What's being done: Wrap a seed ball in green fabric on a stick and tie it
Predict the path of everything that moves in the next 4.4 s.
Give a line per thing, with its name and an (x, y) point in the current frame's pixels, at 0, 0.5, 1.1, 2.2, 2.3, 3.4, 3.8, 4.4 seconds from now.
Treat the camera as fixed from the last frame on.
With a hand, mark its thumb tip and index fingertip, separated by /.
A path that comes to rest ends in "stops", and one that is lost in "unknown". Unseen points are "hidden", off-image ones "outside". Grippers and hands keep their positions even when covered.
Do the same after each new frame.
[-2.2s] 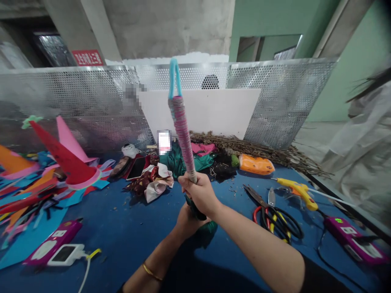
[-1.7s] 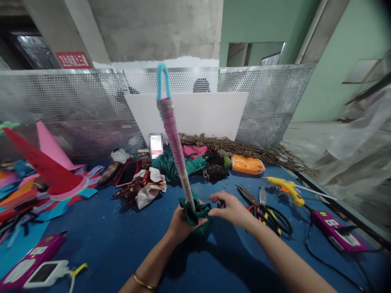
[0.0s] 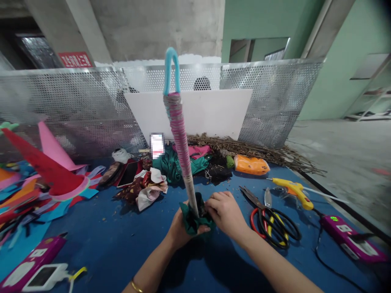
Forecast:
yarn-wrapped stick with blue loop and green fabric ball: (185, 161) (183, 160) (183, 158) (186, 161) (186, 161) (184, 158) (172, 157) (197, 158)
right hand: (208, 206)/(205, 210) (207, 209)/(208, 209) (208, 203)/(210, 207) (204, 211)/(201, 216) (202, 214)/(202, 218) (209, 209)/(204, 212) (213, 208)/(207, 198) (194, 236)/(188, 205)

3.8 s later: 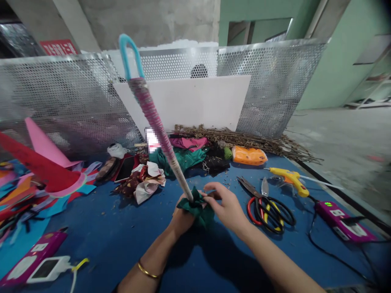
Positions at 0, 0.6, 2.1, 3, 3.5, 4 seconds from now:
yarn-wrapped stick with blue loop and green fabric ball: (167, 151) (194, 151) (209, 149) (203, 152) (219, 154) (269, 162)
left hand: (204, 204)/(205, 199) (201, 197)/(199, 185) (192, 173)/(201, 185) (198, 166)/(198, 183) (194, 181)/(202, 171) (194, 179)/(203, 177)
right hand: (210, 199)/(204, 189) (191, 226)/(185, 197) (193, 207)/(189, 201) (195, 208)/(189, 203) (194, 199)/(193, 196) (202, 181)/(200, 179)

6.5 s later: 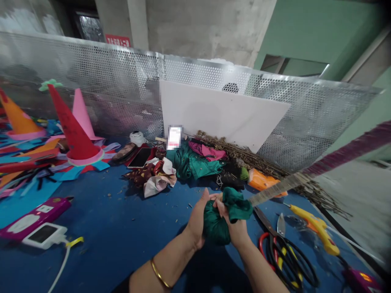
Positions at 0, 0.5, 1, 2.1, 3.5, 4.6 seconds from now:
yarn-wrapped stick with blue loop and green fabric ball: (293, 181) (291, 185) (291, 197) (292, 192) (284, 203) (281, 202)
left hand: (207, 188)/(221, 199) (212, 192)/(219, 196) (201, 190)/(216, 192) (235, 223)/(226, 206) (208, 188)/(213, 213) (216, 200)/(222, 204)
right hand: (216, 199)/(217, 209) (217, 198)/(217, 203) (222, 197)/(220, 201) (230, 197)/(228, 201) (212, 208)/(216, 216) (220, 204)/(220, 203)

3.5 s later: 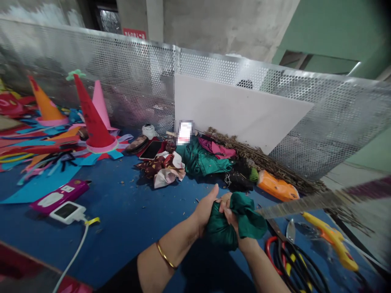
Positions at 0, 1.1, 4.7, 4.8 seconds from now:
yarn-wrapped stick with blue loop and green fabric ball: (299, 206) (296, 205) (243, 155) (243, 153)
left hand: (216, 184)/(221, 209) (224, 196)/(230, 201) (234, 218)/(232, 200) (233, 219)/(233, 203)
right hand: (221, 203)/(224, 211) (228, 200)/(228, 200) (216, 203)/(213, 197) (220, 198)/(218, 191)

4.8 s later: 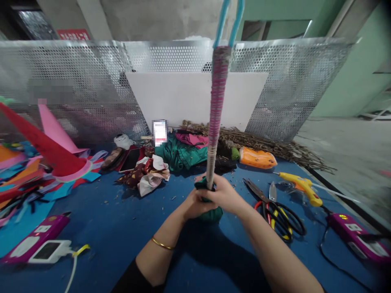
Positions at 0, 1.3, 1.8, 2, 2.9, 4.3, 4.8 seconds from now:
yarn-wrapped stick with blue loop and green fabric ball: (213, 140) (206, 139) (205, 138) (205, 133) (207, 135) (194, 138) (198, 138)
left hand: (218, 203)/(216, 188) (219, 204)/(217, 195) (220, 205)/(214, 201) (220, 206)/(214, 201) unknown
right hand: (199, 189)/(197, 183) (215, 183)/(219, 172) (221, 197)/(222, 201) (219, 199)/(219, 197) (220, 201)/(216, 194) (205, 223)/(215, 177) (205, 224)/(215, 176)

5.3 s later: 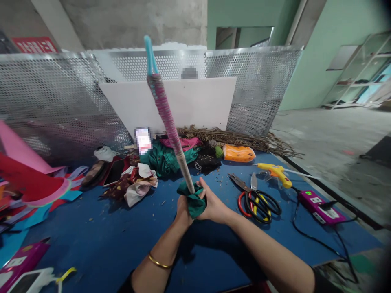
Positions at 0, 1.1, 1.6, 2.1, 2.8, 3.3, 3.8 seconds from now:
yarn-wrapped stick with blue loop and green fabric ball: (176, 145) (195, 143) (205, 143) (203, 145) (235, 145) (267, 154) (252, 159)
right hand: (192, 219)/(199, 177) (189, 207)/(184, 192) unknown

